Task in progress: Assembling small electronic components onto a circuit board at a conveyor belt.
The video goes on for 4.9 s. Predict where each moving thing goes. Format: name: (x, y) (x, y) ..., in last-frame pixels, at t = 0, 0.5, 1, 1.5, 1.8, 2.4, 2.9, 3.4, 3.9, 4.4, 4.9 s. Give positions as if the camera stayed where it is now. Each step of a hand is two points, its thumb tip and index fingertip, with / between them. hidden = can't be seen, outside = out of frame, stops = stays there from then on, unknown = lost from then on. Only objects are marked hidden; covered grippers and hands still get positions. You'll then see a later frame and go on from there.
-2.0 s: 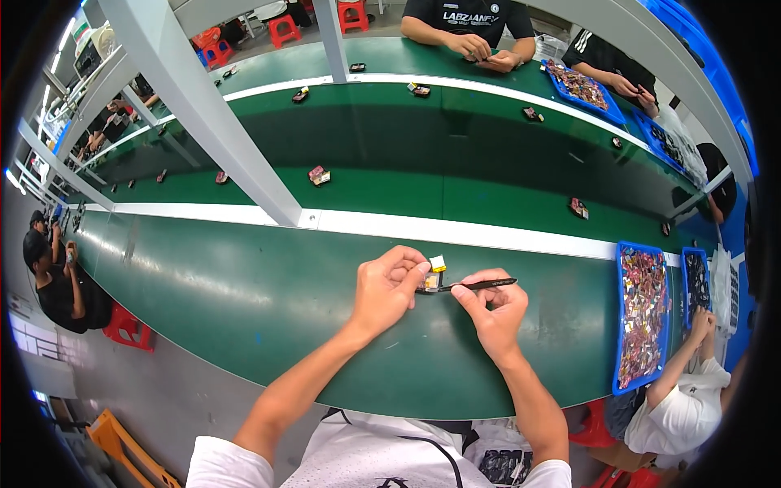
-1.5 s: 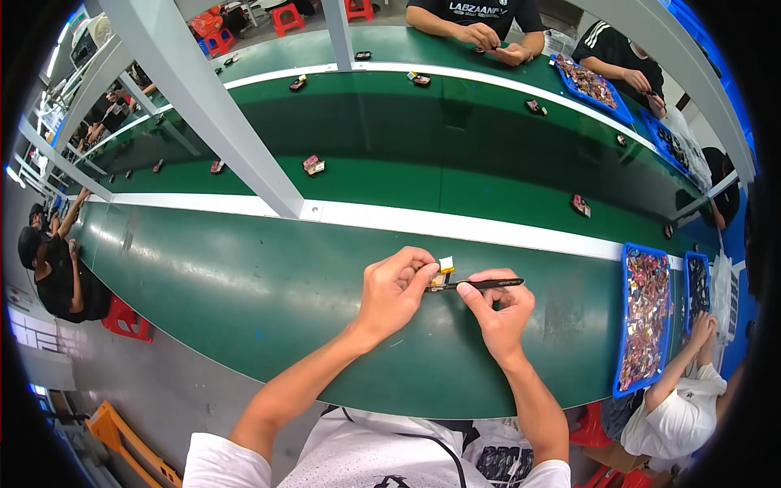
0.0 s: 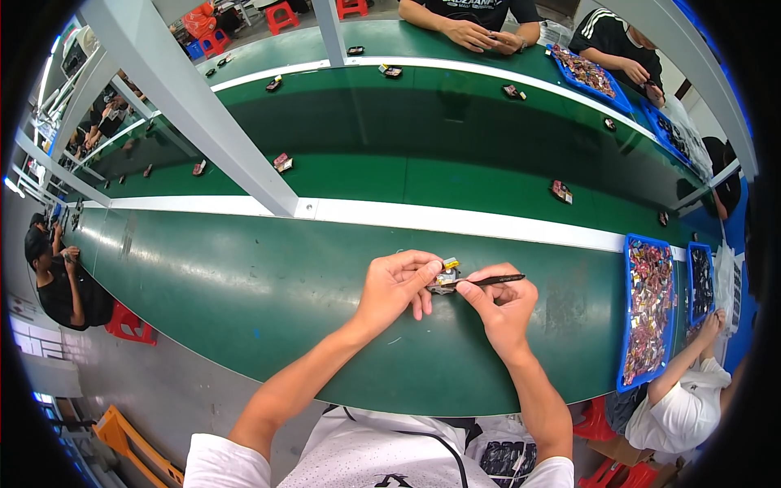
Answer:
black tweezers: (487, 281) (483, 290) (482, 286) (478, 291) (478, 293) (478, 294) (479, 295) (472, 302) (462, 293) (464, 288) (464, 287)
small black circuit module with battery: (445, 277) (443, 276) (441, 278) (439, 275) (439, 276) (440, 277) (442, 277) (437, 278) (434, 257) (363, 129) (314, 151)
small black circuit module with battery: (561, 192) (561, 192) (561, 192) (561, 192) (561, 192) (561, 192) (561, 192) (561, 192) (561, 192) (561, 192) (490, 181)
right hand: (462, 285)/(471, 280) (460, 289)/(469, 285) (460, 288)/(470, 283) (455, 291)/(465, 285) (454, 292)/(464, 287) (455, 294)/(464, 288) (457, 293)/(466, 289) (449, 297)/(455, 296) (447, 290)/(455, 288) (450, 282)/(460, 281) (449, 283)/(459, 283)

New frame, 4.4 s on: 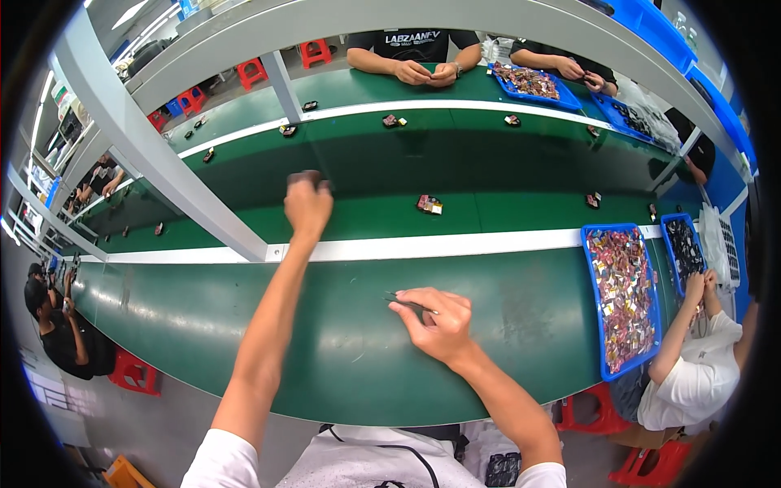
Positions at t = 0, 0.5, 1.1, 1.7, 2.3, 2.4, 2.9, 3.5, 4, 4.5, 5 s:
black tweezers: (412, 305) (414, 304) (422, 293) (430, 291) (432, 294) (432, 292) (434, 292) (432, 302) (432, 304) (430, 309) (424, 310)
small black circuit module with battery: (312, 179) (274, 203) stops
small black circuit module with battery: (430, 205) (424, 207) (390, 249) (376, 292) (384, 292) (385, 292) (387, 294) (392, 300) stops
left hand: (327, 180)/(317, 177) (420, 196)/(409, 200) (384, 239)/(387, 246) (378, 287)/(386, 284) (383, 291)/(391, 284) (383, 291)/(392, 284) (384, 292)/(393, 280) (384, 291)/(398, 289) stops
right hand: (400, 302)/(407, 299) (401, 303)/(408, 301) (403, 298)/(412, 292) (411, 294)/(420, 289) (412, 301)/(418, 294) (412, 299)/(419, 293) (414, 297)/(420, 293) (410, 306)/(416, 302) stops

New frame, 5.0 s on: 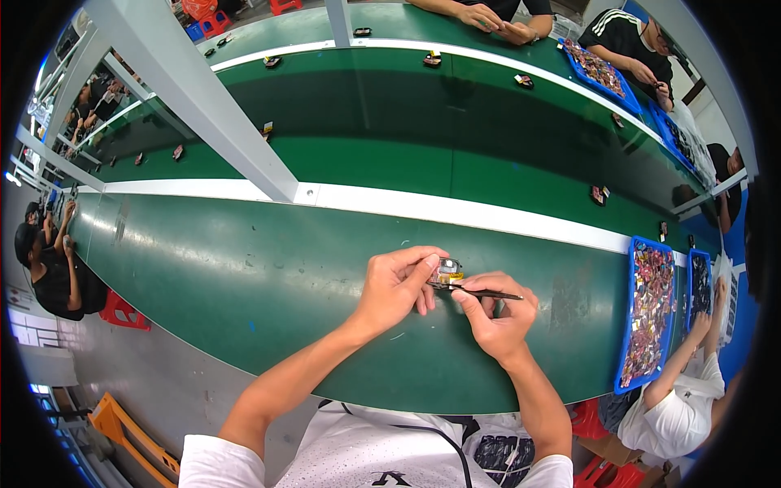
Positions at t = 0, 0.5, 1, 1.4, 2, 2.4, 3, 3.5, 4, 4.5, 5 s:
black tweezers: (483, 293) (483, 297) (478, 305) (477, 286) (456, 292) (463, 292) (458, 292) (491, 272) (486, 277) (494, 272) (493, 274)
small black circuit module with battery: (448, 273) (448, 277) (445, 279) (410, 215) (327, 148) stops
small black circuit module with battery: (599, 194) (599, 194) (599, 194) (599, 194) (599, 194) (587, 190) (563, 209) (441, 268) (444, 270) (452, 274) (453, 275)
left hand: (434, 258)/(446, 258) (439, 263)/(449, 259) (441, 273)/(448, 264) (407, 208)/(411, 202) (513, 151)/(510, 151) (561, 181)/(549, 179) (517, 188)/(509, 188) (429, 253)/(426, 251) (439, 262)/(435, 259) (444, 268)/(442, 261) (444, 268)/(443, 261)
right hand: (458, 290)/(470, 283) (458, 293)/(468, 290) (455, 296)/(460, 297) (457, 281)/(467, 277) (445, 286)/(453, 286) (450, 282)/(458, 279) (443, 289)/(454, 288) (468, 275)/(478, 269) (467, 279)/(477, 275) (474, 276)/(481, 270) (472, 276)/(479, 272)

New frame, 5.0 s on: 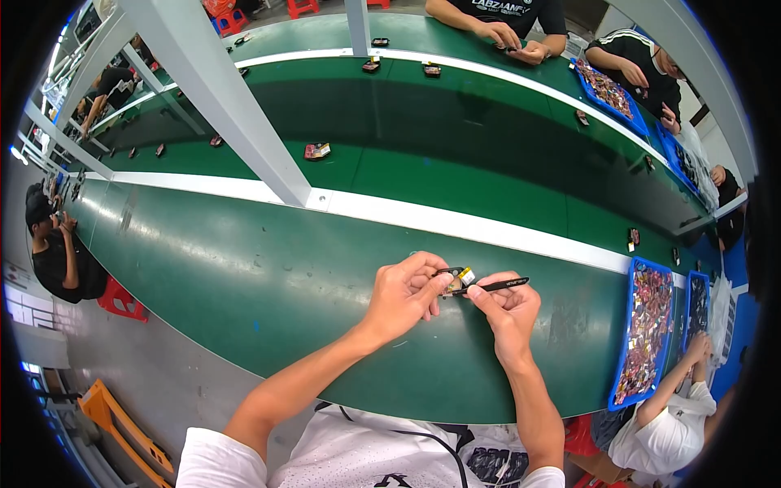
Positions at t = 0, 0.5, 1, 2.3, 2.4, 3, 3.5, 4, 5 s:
black tweezers: (493, 287) (494, 299) (493, 301) (491, 306) (491, 308) (486, 311) (480, 313) (479, 313) (466, 311)
small black circuit module with battery: (455, 283) (455, 283) (456, 283) (455, 288) (455, 287) (453, 285) (448, 288) (448, 287) (432, 281)
right hand: (473, 287)/(480, 283) (471, 296)/(481, 295) (469, 297)/(478, 296) (464, 302)/(473, 301) (465, 303)/(473, 302) (462, 302)/(467, 303) (457, 305)/(463, 306) (456, 305)/(462, 306) (450, 301)/(454, 303)

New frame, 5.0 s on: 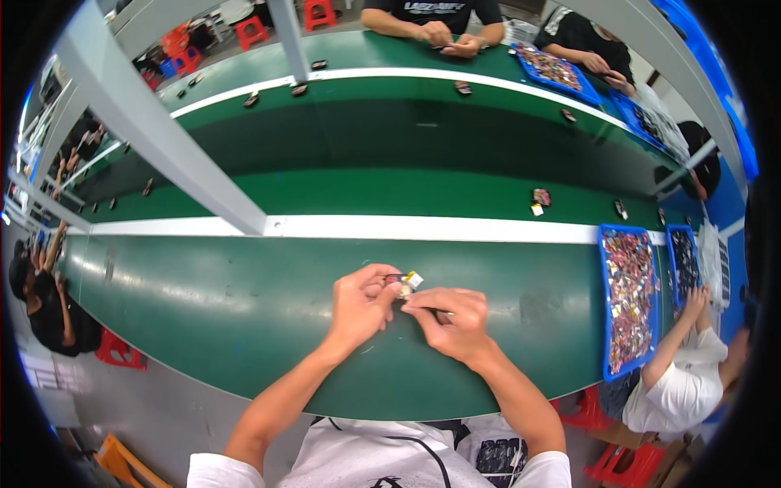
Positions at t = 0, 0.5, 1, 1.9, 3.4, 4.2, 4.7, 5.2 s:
black tweezers: (428, 309) (427, 294) (419, 300) (431, 289) (444, 289) (452, 281) (449, 295) (449, 294)
small black circuit module with battery: (404, 287) (312, 165) (288, 180) stops
small black circuit module with battery: (541, 199) (541, 199) (542, 202) (441, 220) (387, 286) (393, 289) (396, 287) (395, 281)
left hand: (398, 285)/(400, 276) (323, 156)/(305, 150) (522, 194)/(531, 181) (423, 209)/(421, 205) (394, 283)/(394, 276) (398, 284)/(401, 277) (396, 279)/(405, 277) (394, 279)/(400, 272)
right hand: (411, 302)/(414, 303) (412, 290)/(419, 287) (409, 295)/(416, 294) (416, 292)/(425, 289) (423, 295)/(430, 287) (428, 289)/(436, 282) (425, 295)/(433, 291) (426, 294)/(434, 291)

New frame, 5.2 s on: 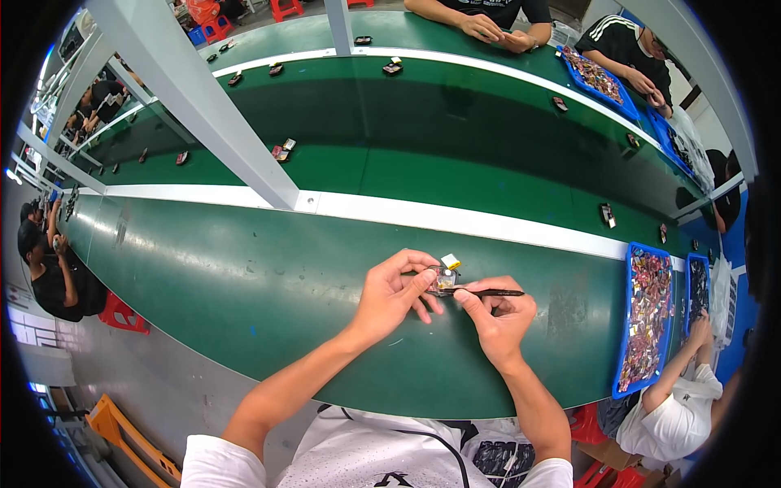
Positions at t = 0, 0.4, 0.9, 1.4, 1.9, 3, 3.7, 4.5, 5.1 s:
black tweezers: (484, 293) (485, 295) (484, 296) (484, 298) (483, 298) (472, 308) (473, 287) (455, 295) (461, 294)
small black circuit module with battery: (444, 278) (445, 278) (442, 278) (442, 279) (441, 279) (438, 281) (368, 165) (335, 160) (335, 160)
small black circuit module with battery: (607, 215) (607, 215) (607, 215) (607, 215) (607, 215) (607, 215) (607, 215) (534, 198) (513, 201)
left hand: (430, 271)/(435, 264) (429, 270)/(435, 262) (428, 270)/(434, 263) (428, 268)/(433, 262) (427, 269)/(433, 262) (433, 284)/(433, 268) (368, 161)/(364, 158) (549, 186)/(538, 184) (513, 188)/(504, 191)
right hand: (461, 291)/(469, 289) (460, 293)/(469, 292) (458, 293)/(467, 292) (458, 294)/(466, 293) (455, 297)/(465, 291) (448, 302)/(456, 302) (456, 284)/(467, 280) (446, 290)/(454, 290) (446, 291)/(456, 288)

